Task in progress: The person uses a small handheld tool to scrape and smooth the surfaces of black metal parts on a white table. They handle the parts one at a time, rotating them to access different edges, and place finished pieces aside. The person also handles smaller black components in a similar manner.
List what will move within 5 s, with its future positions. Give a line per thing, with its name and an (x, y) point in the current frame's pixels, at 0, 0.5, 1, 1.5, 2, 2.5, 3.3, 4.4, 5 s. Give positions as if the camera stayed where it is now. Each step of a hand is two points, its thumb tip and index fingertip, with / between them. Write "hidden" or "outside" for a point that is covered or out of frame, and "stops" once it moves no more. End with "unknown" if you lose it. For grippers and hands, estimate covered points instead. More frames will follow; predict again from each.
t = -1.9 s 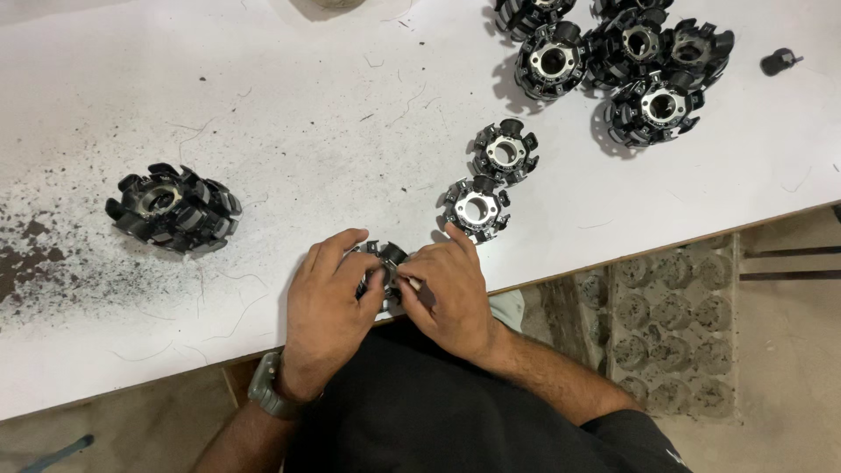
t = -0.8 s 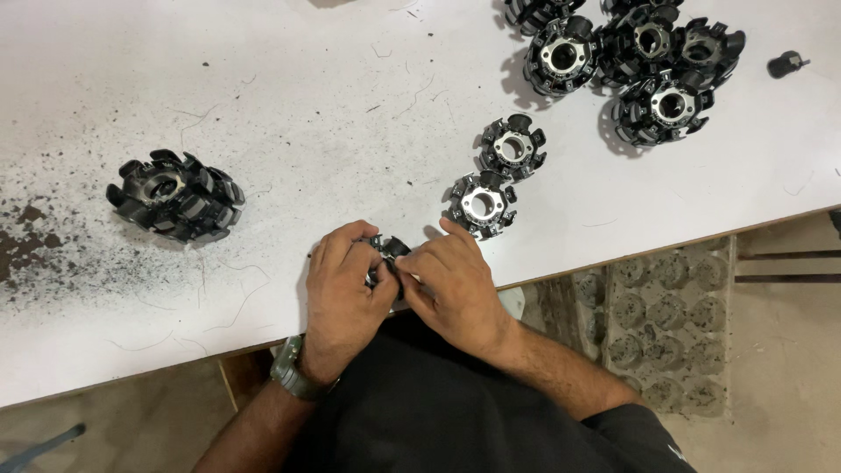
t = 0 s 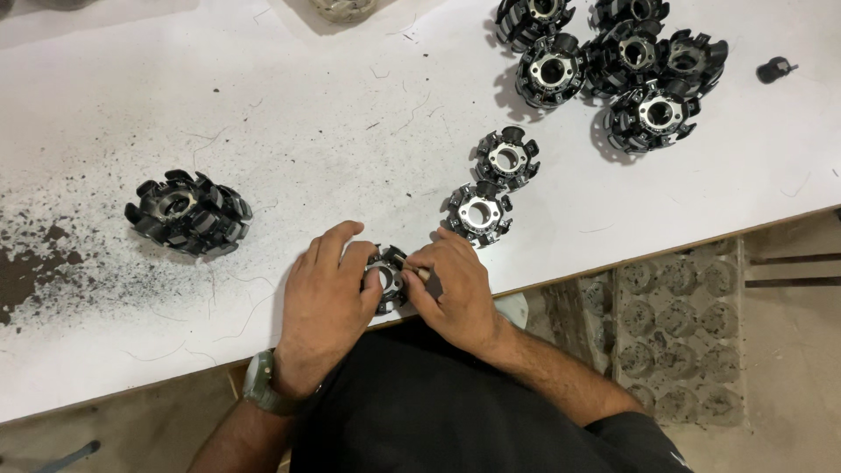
small scraper blade with taped handle: (419, 272) (418, 270) (410, 280) (414, 281) (401, 279) (500, 241) (583, 216) (401, 298) (452, 248)
black stator core with metal hub: (382, 279) (387, 279) (386, 284) (387, 286) (387, 284) (395, 283) (527, 152) (607, 119) (607, 119)
black stator core with metal hub: (477, 213) (477, 213) (477, 213) (477, 213) (477, 213) (477, 213) (524, 168) hidden hidden
black stator core with metal hub: (506, 158) (506, 158) (506, 158) (506, 158) (506, 158) (506, 158) (527, 177) hidden hidden
black stator core with metal hub: (176, 205) (176, 205) (176, 205) (176, 205) (176, 205) (176, 205) (176, 205) (176, 205) (304, 261)
black stator core with metal hub: (195, 217) (195, 217) (195, 217) (195, 217) (195, 217) (195, 217) (195, 217) (195, 217) (314, 266)
black stator core with metal hub: (210, 226) (210, 226) (210, 226) (210, 226) (210, 226) (210, 226) (210, 226) (210, 226) (322, 274)
left hand: (371, 274)/(366, 251) (380, 281)/(382, 262) (375, 275)/(375, 260) (375, 276)/(374, 264) (373, 279)/(371, 268) (427, 314)/(374, 228) (535, 196)/(530, 106) (163, 273)/(85, 222) (345, 298)/(308, 194)
right hand: (407, 276)/(412, 264) (405, 273)/(409, 262) (401, 284)/(403, 271) (402, 285)/(404, 272) (396, 288)/(398, 276) (492, 248)/(506, 238) (583, 224)/(597, 215) (404, 307)/(398, 294) (455, 259)/(456, 238)

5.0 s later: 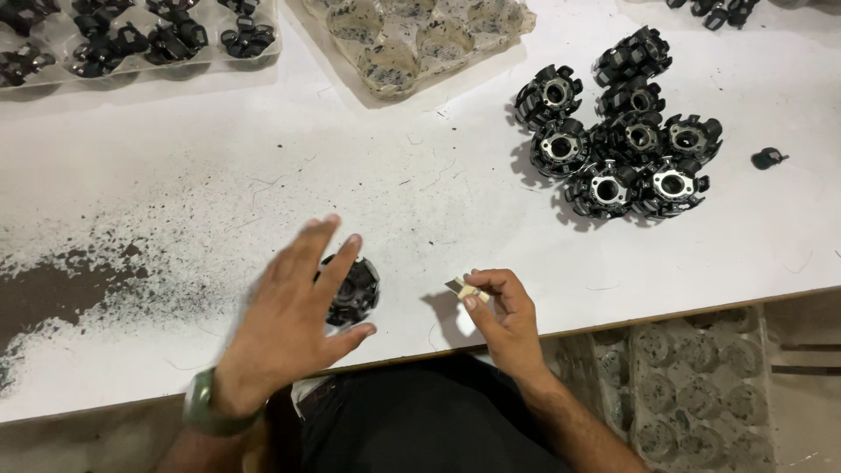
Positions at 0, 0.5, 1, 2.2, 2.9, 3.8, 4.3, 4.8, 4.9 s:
small scraper blade with taped handle: (467, 290) (410, 348) (460, 276) (446, 312) (444, 308) stops
black stator core with metal hub: (339, 286) (311, 270) (419, 307) stops
black stator core with metal hub: (346, 294) (314, 279) (308, 270) stops
black stator core with metal hub: (351, 302) (319, 287) (312, 280) stops
left hand: (370, 324)/(350, 231) (348, 312)/(316, 215) (441, 336)/(413, 296) (419, 306)/(415, 293) (421, 307)/(414, 302) (416, 310)/(406, 284) (412, 306)/(404, 293) (403, 312)/(406, 297) (408, 320)/(413, 308)
right hand: (468, 301)/(471, 282) (415, 359)/(410, 345) (459, 299)/(461, 288) (439, 317)/(440, 303) (438, 312)/(441, 299) (441, 305)/(445, 296) stops

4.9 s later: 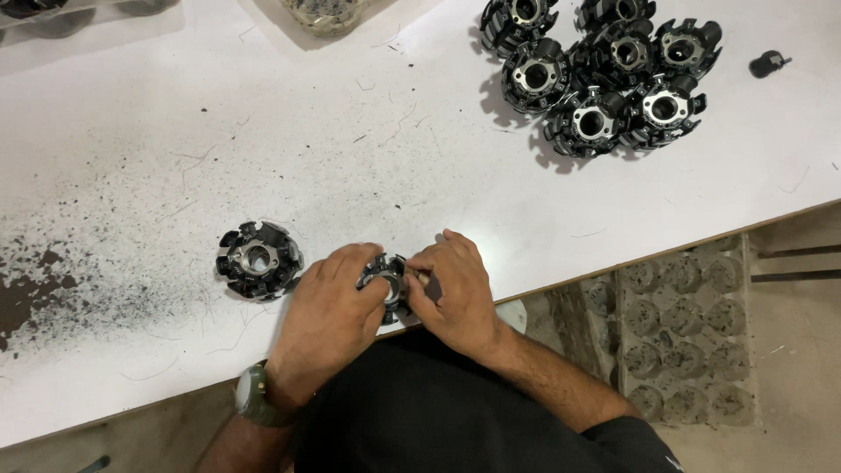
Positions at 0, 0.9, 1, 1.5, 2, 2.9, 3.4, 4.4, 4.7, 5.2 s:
small scraper blade with taped handle: (419, 276) (416, 299) (413, 299) (421, 283) (433, 251) (406, 293) (409, 289) (412, 285) stops
black stator core with metal hub: (385, 286) (382, 294) (381, 295) (386, 293) (435, 180) stops
black stator core with metal hub: (258, 259) (258, 259) (258, 259) (258, 259) (363, 289) (374, 288) stops
left hand: (377, 301)/(381, 287) (382, 298)/(376, 287) (380, 300)/(375, 288) (364, 288)/(340, 267) (405, 314)/(349, 237) (378, 289)/(374, 277) (380, 288)/(372, 286) (372, 282)/(358, 269) (364, 286)/(362, 264) (372, 292)/(372, 280)
right hand: (409, 279)/(413, 265) (404, 298)/(406, 287) (402, 300)/(402, 290) (416, 286)/(417, 273) (432, 258)/(437, 243) (399, 296)/(396, 280) (397, 293)/(399, 280) (400, 285)/(402, 275) stops

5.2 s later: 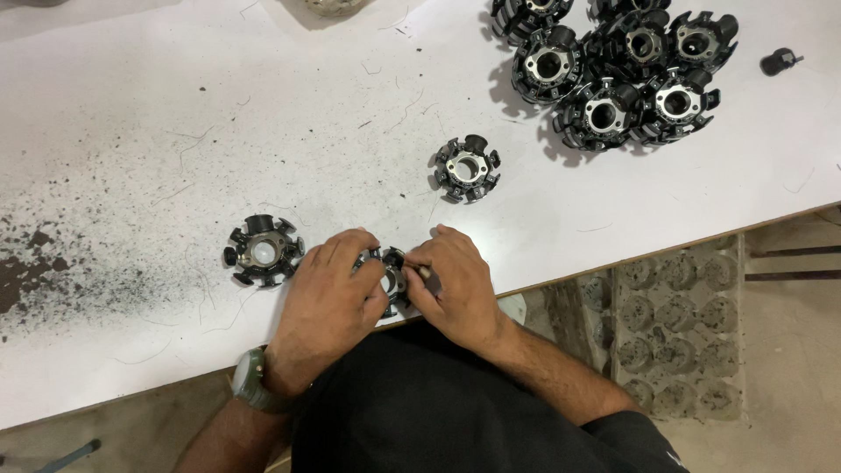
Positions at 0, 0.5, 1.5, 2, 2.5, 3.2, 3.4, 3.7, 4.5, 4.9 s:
small scraper blade with taped handle: (419, 269) (412, 284) (462, 252) (421, 265) (412, 274) (403, 284) (401, 285) (398, 282) (402, 283) (391, 278)
black stator core with metal hub: (380, 281) (386, 284) (449, 250) (465, 216) stops
black stator core with metal hub: (263, 251) (263, 251) (263, 251) (367, 276) stops
left hand: (376, 282)/(377, 270) (375, 279)/(372, 266) (306, 265)/(224, 221) (396, 310)/(361, 269) (342, 309)/(330, 286) (368, 276)/(366, 262) (367, 280)/(367, 268) stops
right hand: (406, 272)/(410, 260) (404, 289)/(401, 274) (454, 253)/(458, 241) (416, 269)/(418, 259) (402, 275)/(402, 263) (394, 286)/(392, 271) stops

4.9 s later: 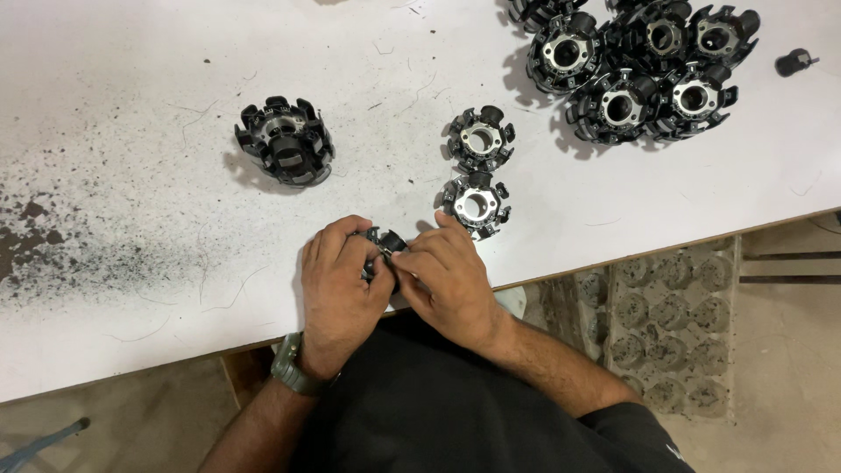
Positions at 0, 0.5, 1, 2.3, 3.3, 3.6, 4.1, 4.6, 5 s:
small scraper blade with taped handle: (398, 264) (418, 263) (421, 258) (420, 264) (402, 270) (400, 274) (388, 271) (466, 238) (492, 223)
black stator core with metal hub: (476, 205) (476, 205) (476, 205) (476, 205) (476, 205) (476, 205) (476, 205) (497, 189) (562, 150)
black stator core with metal hub: (377, 261) (373, 260) (377, 260) (382, 262) (379, 267) (378, 268) (377, 270) (445, 235) (505, 181)
black stator core with metal hub: (280, 131) (280, 131) (280, 131) (280, 131) (280, 131) (280, 131) (280, 131) (290, 130) (298, 181)
stack of black stator cores: (290, 151) (290, 151) (290, 151) (290, 151) (290, 151) (290, 151) (290, 151) (300, 143) (306, 193)
left hand: (378, 261)/(373, 256) (372, 256)/(360, 239) (373, 251)/(364, 237) (362, 255)/(361, 242) (363, 263)/(363, 248) (359, 267)/(357, 259) (359, 271)/(356, 266) (346, 167)/(279, 69) (337, 227)/(278, 101)
right hand: (398, 273)/(396, 259) (407, 265)/(409, 251) (411, 260)/(411, 247) (407, 265)/(410, 253) (391, 274)/(392, 259) (389, 278)/(390, 263) (387, 275)/(384, 269) (454, 240)/(457, 230) (482, 221)/(489, 211)

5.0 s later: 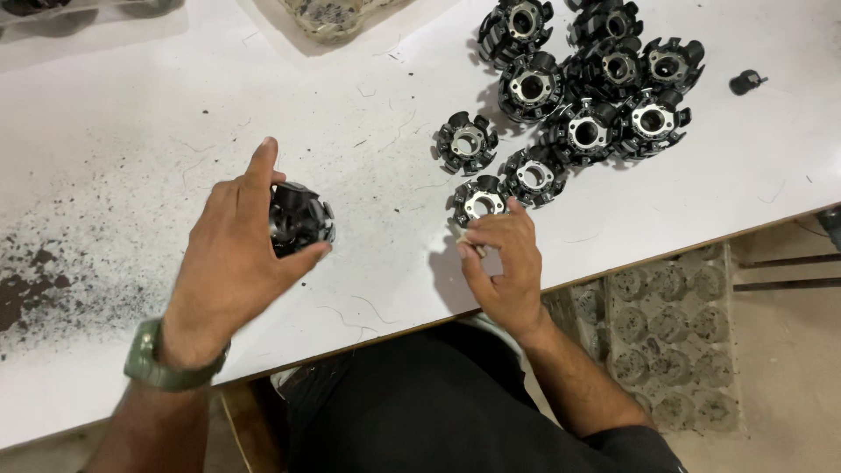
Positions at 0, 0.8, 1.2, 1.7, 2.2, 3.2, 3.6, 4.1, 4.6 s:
small scraper blade with taped handle: (472, 246) (422, 294) (413, 295) (415, 291) (415, 294) (409, 297) (410, 294) (408, 297) (424, 291)
black stator core with metal hub: (289, 217) (384, 290) (380, 289) (383, 289) (383, 288) (379, 291) stops
left hand: (326, 258)/(268, 147) (386, 291)/(382, 275) (380, 289)/(380, 274) (387, 286)/(381, 278) (380, 292)/(373, 269) (375, 288)/(375, 274) (384, 284)/(378, 276) (380, 287)/(375, 281) (361, 289)/(346, 274)
right hand: (463, 244)/(468, 235) (414, 297)/(415, 287) (404, 298)/(405, 283) (406, 293)/(407, 280) (407, 296)/(406, 282) (402, 298)/(401, 283) (401, 295)/(402, 282) (396, 299)/(397, 284) (411, 288)/(413, 280)

